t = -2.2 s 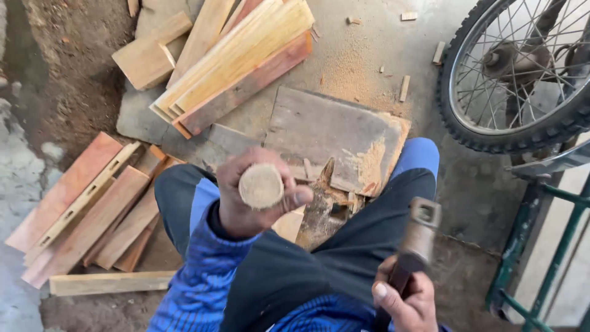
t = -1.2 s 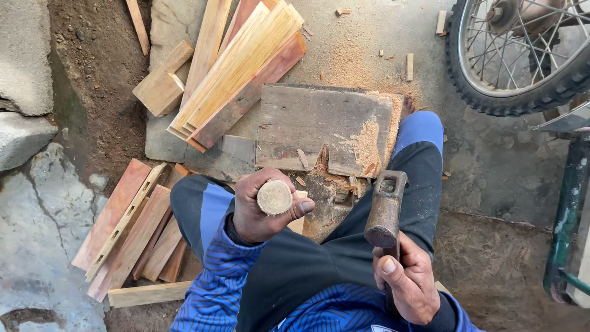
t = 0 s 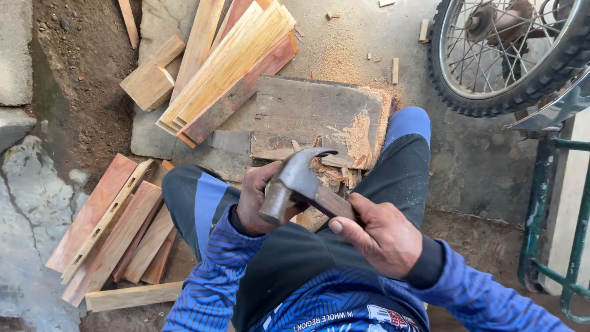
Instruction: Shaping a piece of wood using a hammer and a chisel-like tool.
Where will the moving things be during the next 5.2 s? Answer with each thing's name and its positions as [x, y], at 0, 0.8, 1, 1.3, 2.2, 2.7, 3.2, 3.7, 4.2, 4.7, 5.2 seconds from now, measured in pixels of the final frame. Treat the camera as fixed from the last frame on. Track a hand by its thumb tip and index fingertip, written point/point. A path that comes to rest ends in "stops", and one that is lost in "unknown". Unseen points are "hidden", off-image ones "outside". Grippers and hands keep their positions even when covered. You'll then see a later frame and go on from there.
claw hammer: [309, 189] [304, 203] [325, 218] [308, 213] [364, 195] [362, 195] [357, 195] [350, 199] [320, 201] [315, 206] [298, 208]
wooden-handled chisel: hidden hidden [277, 194] [275, 194] [269, 193] [266, 195] [286, 198] [297, 200] hidden hidden hidden
left hand: [309, 203]/[301, 180] [308, 210]/[302, 187] [300, 209]/[296, 188] [282, 183]/[297, 178] [305, 196]/[290, 187] [305, 198]/[290, 187] [321, 202]/[305, 191] [316, 205]/[311, 192] [323, 211]/[315, 186] [313, 206]/[309, 185] [299, 195]/[298, 181]
right hand: [337, 225]/[351, 225] [339, 241]/[359, 232] [343, 261]/[357, 242] [333, 255]/[353, 238] [372, 240]/[367, 243] [371, 241]/[370, 247] [368, 241]/[367, 245] [365, 247]/[366, 248] [350, 244]/[369, 234] [347, 250]/[371, 239] [343, 255]/[369, 238]

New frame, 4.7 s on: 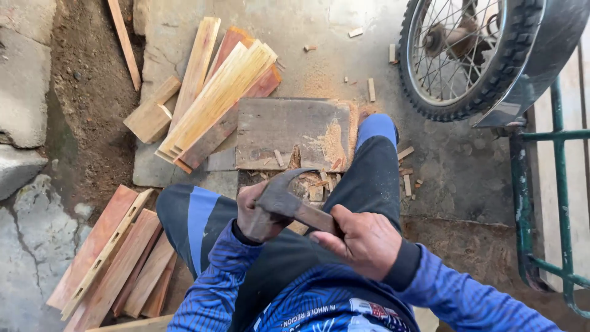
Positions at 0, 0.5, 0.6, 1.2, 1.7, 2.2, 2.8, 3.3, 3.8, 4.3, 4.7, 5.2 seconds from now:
claw hammer: [288, 205] [271, 206] [305, 215] [267, 224] [304, 199] [333, 198] [320, 190] [296, 164] [271, 201] [250, 206] [247, 224] [312, 189]
wooden-handled chisel: hidden hidden [262, 201] [261, 189] [260, 179] [250, 189] [252, 188] [250, 190] [248, 198] [248, 195] [248, 193] [249, 190]
left hand: [290, 209]/[286, 191] [279, 203]/[279, 191] [267, 198]/[271, 188] [294, 227]/[288, 186] [275, 180]/[270, 173] [281, 192]/[267, 185] [282, 189]/[269, 182] [275, 199]/[265, 184] [275, 207]/[268, 187] [270, 198]/[264, 187] [260, 205]/[261, 200] [275, 182]/[261, 180]
right hand: [319, 242]/[341, 232] [314, 245]/[337, 229] [323, 253]/[335, 237] [311, 254]/[336, 238] [318, 243]/[337, 237] [340, 239]/[341, 216] [334, 230]/[334, 197] [328, 212]/[324, 164] [313, 234]/[299, 195] [306, 235]/[278, 205] [301, 247]/[278, 215] [337, 232]/[332, 197]

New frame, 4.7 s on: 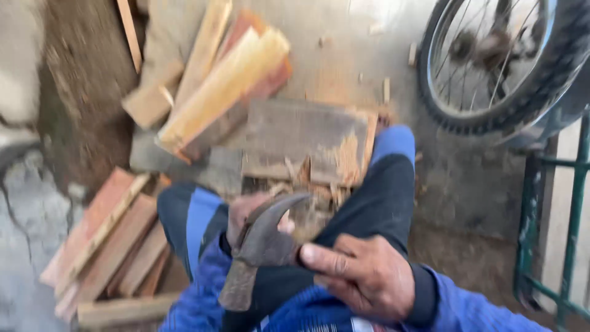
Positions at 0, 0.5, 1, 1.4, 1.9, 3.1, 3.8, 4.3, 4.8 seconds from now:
claw hammer: [267, 244] [336, 206] [334, 207] [331, 209] [314, 214] [324, 216] [344, 193] [375, 161] [394, 165]
wooden-handled chisel: [267, 205] [269, 203] [289, 207] [281, 208] [282, 212] [291, 220] [295, 195] [364, 233] [399, 194]
left hand: [278, 218]/[278, 212] [297, 195]/[283, 192] [314, 212]/[302, 198] [311, 213]/[297, 200] [312, 223]/[299, 207] [314, 225]/[303, 213] [317, 203]/[302, 195] [384, 329]/outside outside
right hand: [324, 273]/[303, 239] [358, 256]/[357, 219] [359, 258]/[355, 219] [354, 261]/[350, 221] [353, 267]/[346, 225] [346, 264]/[341, 230] [350, 245]/[347, 218] [409, 240]/[394, 244] [410, 182]/[380, 181]

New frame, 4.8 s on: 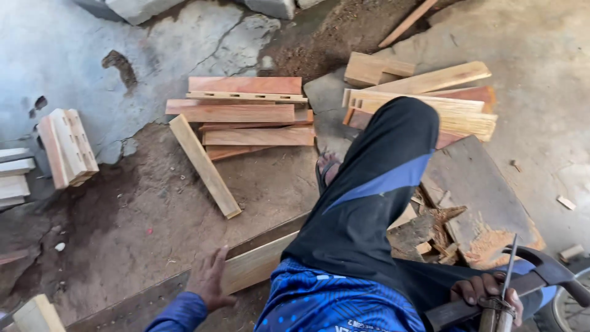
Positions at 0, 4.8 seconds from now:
claw hammer: [525, 281] outside
wooden-handled chisel: [501, 304] outside
right hand: [519, 308]/[499, 278] outside

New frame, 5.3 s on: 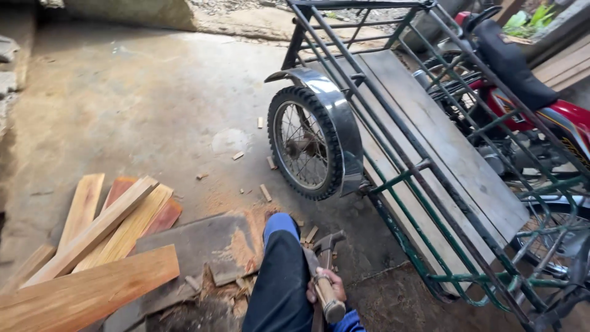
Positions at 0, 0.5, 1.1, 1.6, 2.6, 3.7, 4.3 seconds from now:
claw hammer: [324, 258] [336, 252] [319, 253] [289, 226] [196, 264] [241, 265] [240, 264]
wooden-handled chisel: [323, 288] [337, 287] [325, 287] [296, 256] [194, 308] [118, 321] [125, 320]
reddish-orange wooden plank: hidden hidden [81, 198] outside outside stops
right hand: [324, 268]/[316, 277] [336, 273]/[331, 283] [320, 271]/[318, 283] [290, 241]/[291, 254] [197, 294]/[196, 297] [233, 314]/[237, 300] [233, 311]/[236, 298]

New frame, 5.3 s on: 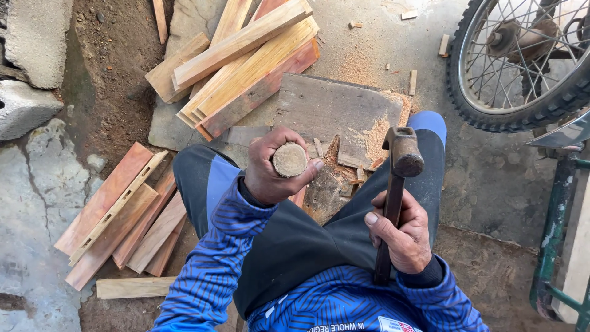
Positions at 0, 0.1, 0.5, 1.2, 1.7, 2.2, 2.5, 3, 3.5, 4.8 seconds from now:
claw hammer: [398, 175] [399, 175] [377, 167] [311, 179] [306, 172] [295, 178] [286, 177] [355, 171] [370, 174] [352, 173]
wooden-handled chisel: [289, 160] [290, 159] [289, 163] hidden hidden hidden hidden [255, 163] [273, 163] [296, 169]
left hand: [320, 163]/[304, 150] [320, 163]/[304, 150] [320, 166]/[303, 153] [312, 186]/[298, 152] [301, 166]/[296, 155] [303, 171]/[299, 150] [298, 155]/[291, 145] [289, 155]/[275, 149] [305, 162]/[293, 156] [325, 173]/[311, 159]
right hand: [370, 216]/[376, 203] [370, 216]/[376, 203] [385, 202]/[369, 197] [347, 225]/[362, 201] [340, 212]/[366, 198] [333, 222]/[358, 201] [325, 210]/[351, 195] [366, 222]/[374, 212] [378, 224]/[383, 216] [369, 222]/[378, 216]

